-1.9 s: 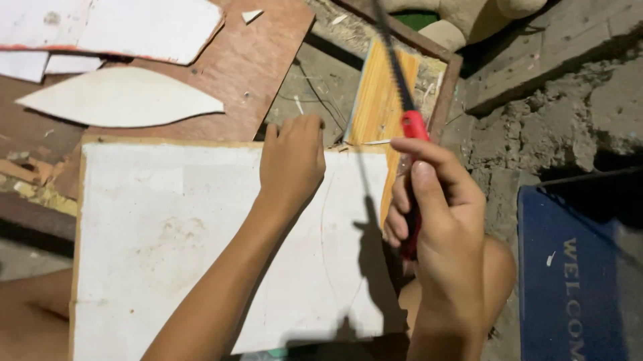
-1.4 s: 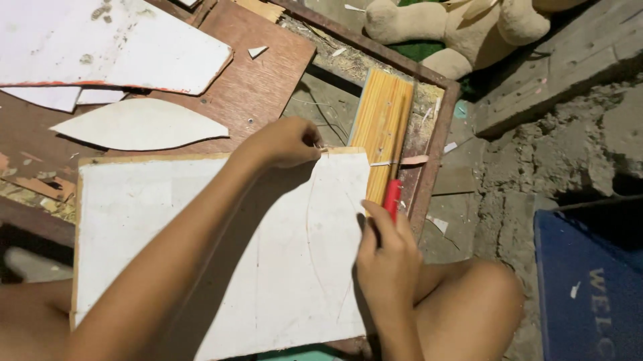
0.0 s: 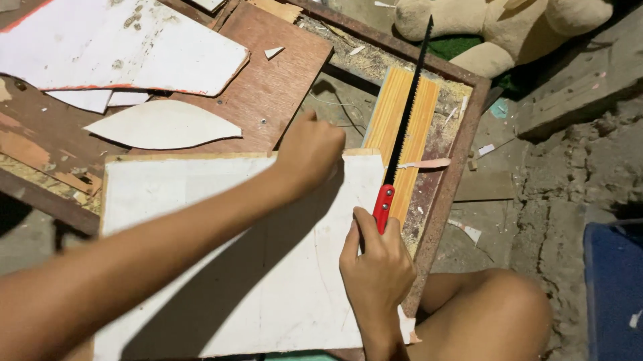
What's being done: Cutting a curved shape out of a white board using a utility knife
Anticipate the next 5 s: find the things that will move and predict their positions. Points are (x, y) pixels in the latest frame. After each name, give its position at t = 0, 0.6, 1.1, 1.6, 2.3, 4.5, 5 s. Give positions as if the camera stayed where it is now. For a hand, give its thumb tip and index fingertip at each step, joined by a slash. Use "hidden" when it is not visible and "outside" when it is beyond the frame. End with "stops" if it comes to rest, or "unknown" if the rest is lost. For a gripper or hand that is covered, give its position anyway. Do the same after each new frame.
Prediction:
red-handled serrated knife: (394, 168) (391, 171) (393, 177) (397, 164) (394, 168) (376, 247) (344, 238)
large white board with tan edges: (246, 256) (255, 259) (247, 239) (233, 237) (234, 254) (251, 247) (250, 244)
left hand: (329, 150)/(327, 154) (338, 155)/(332, 151) (330, 168)/(326, 173) (342, 158)/(341, 160) (312, 136)/(309, 145) stops
right hand: (358, 223)/(354, 211) (358, 226)/(354, 213) (358, 233)/(354, 224) (358, 221)/(356, 209) (357, 223)/(355, 210) (382, 315)/(400, 271) (336, 301)/(358, 258)

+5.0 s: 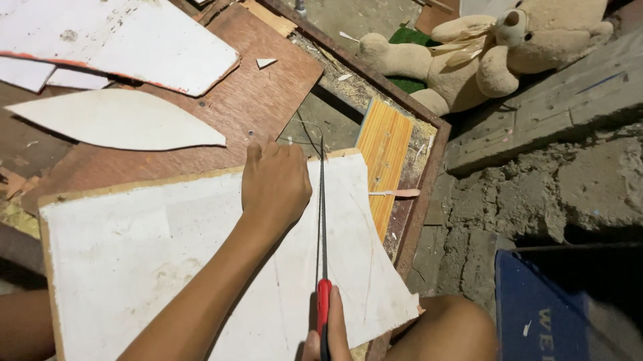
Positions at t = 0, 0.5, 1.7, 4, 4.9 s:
red-handled serrated knife: (325, 266) hidden (319, 222) (331, 261) (326, 239)
large white board with tan edges: (221, 271) (217, 271) (207, 278) (231, 257) (219, 267)

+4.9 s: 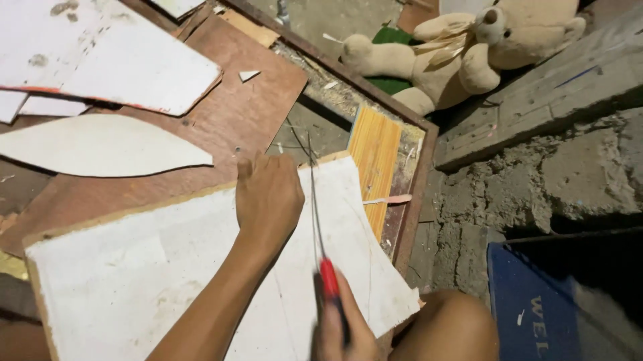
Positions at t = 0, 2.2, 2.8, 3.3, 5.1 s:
red-handled serrated knife: (323, 249) (345, 271) (341, 272) (318, 221) hidden
left hand: (284, 173)/(290, 179) (281, 152)/(271, 157) (283, 150)/(273, 155) (283, 148)/(272, 151) (281, 150)/(272, 145)
right hand: (336, 314)/(339, 278) (376, 331)/(362, 317) (363, 337)/(357, 305) (332, 277)/(329, 243) unknown

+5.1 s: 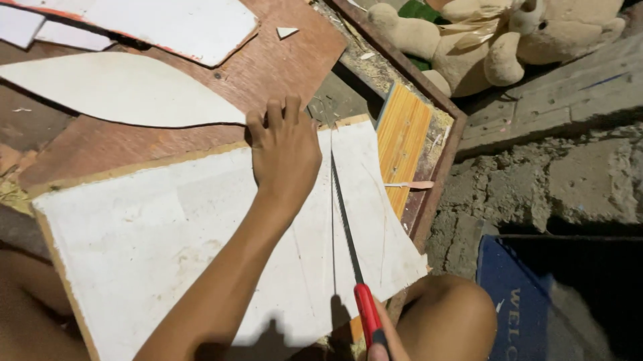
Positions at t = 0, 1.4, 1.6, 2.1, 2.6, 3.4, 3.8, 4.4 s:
red-handled serrated knife: hidden hidden (349, 247) (357, 211) (361, 219) (369, 232) (355, 208) (350, 197)
large white board with tan edges: (226, 251) (227, 249) (239, 241) (251, 226) (246, 214) (242, 237) (230, 209) (227, 214)
left hand: (312, 123)/(301, 116) (317, 125)/(305, 124) (313, 115)/(305, 113) (304, 123)/(302, 93) (305, 120)/(301, 83) (321, 135)/(318, 106) (308, 120)/(308, 81) (318, 135)/(320, 97)

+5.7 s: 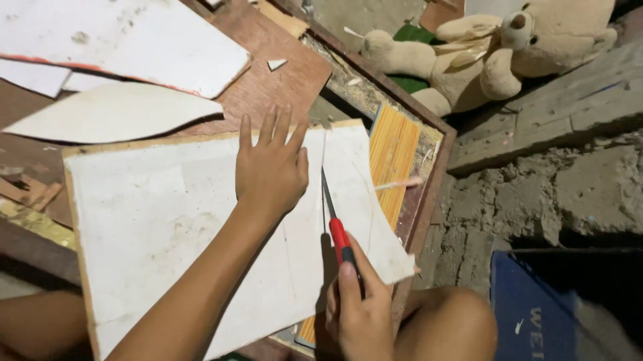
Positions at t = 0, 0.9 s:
right hand: (344, 265)/(340, 231) (349, 277)/(351, 239)

